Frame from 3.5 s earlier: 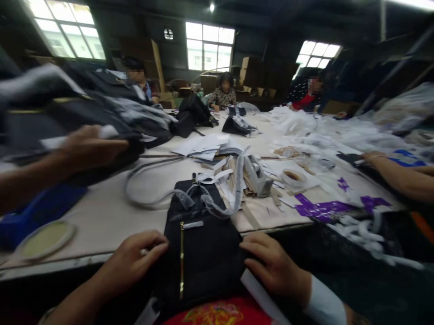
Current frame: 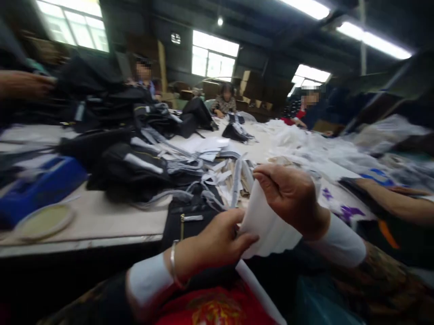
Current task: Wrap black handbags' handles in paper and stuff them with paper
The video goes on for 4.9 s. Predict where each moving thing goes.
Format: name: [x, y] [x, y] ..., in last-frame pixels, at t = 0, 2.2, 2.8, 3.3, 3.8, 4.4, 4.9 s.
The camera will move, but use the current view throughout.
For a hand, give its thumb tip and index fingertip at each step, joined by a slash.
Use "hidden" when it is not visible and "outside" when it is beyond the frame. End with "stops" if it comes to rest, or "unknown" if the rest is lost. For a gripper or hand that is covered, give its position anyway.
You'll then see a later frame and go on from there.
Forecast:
white foam wrapping sheet: [270, 224] [201, 224] [201, 233] [205, 233] [196, 237] [188, 253] [178, 254]
plastic-wrapped bag strap: [159, 196] [159, 196] [159, 196] [159, 196] [159, 196] [159, 196] [171, 198]
right hand: [262, 179]/[256, 173] [223, 231]/[228, 226] [230, 249]/[234, 255] [234, 257]/[236, 263] [217, 241]/[217, 233] [198, 243]/[191, 220] [190, 229]/[185, 221]

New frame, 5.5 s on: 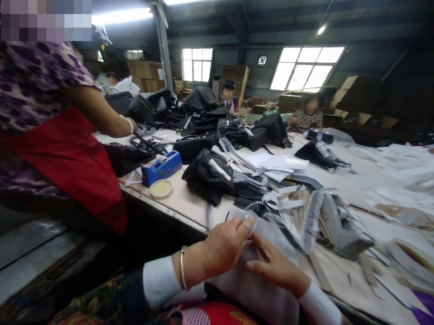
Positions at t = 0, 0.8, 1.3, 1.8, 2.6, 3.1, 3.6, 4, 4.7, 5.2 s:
white foam wrapping sheet: [254, 275] [263, 271] stops
plastic-wrapped bag strap: [248, 221] [245, 232] [253, 260] [228, 244] [236, 206] [219, 157] [229, 148] [231, 152] [246, 198] [266, 199]
left hand: [246, 245]/[257, 224] [222, 236]/[233, 227] [243, 297]/[246, 275] [202, 295]/[197, 305] [257, 227]/[256, 223] [237, 157]/[240, 165] [242, 141]/[244, 148] [248, 143]/[248, 153] [262, 202]/[254, 210] [282, 216]/[273, 220]
right hand: [246, 254]/[238, 225] [277, 221]/[276, 220] [268, 242]/[262, 241] [248, 254]/[241, 238] [259, 210]/[259, 200] [248, 213]/[248, 214] [245, 203]/[245, 201] [244, 186]/[247, 168] [281, 162]/[279, 152] [277, 167]/[281, 177]

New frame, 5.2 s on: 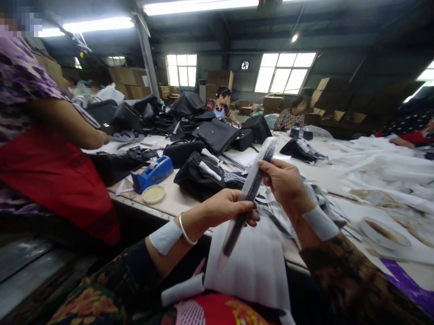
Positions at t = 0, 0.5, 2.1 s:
plastic-wrapped bag strap: [250, 191] [260, 183] [252, 207]
right hand: [256, 163]/[261, 171] [255, 173]/[261, 182] [242, 239]/[243, 255]

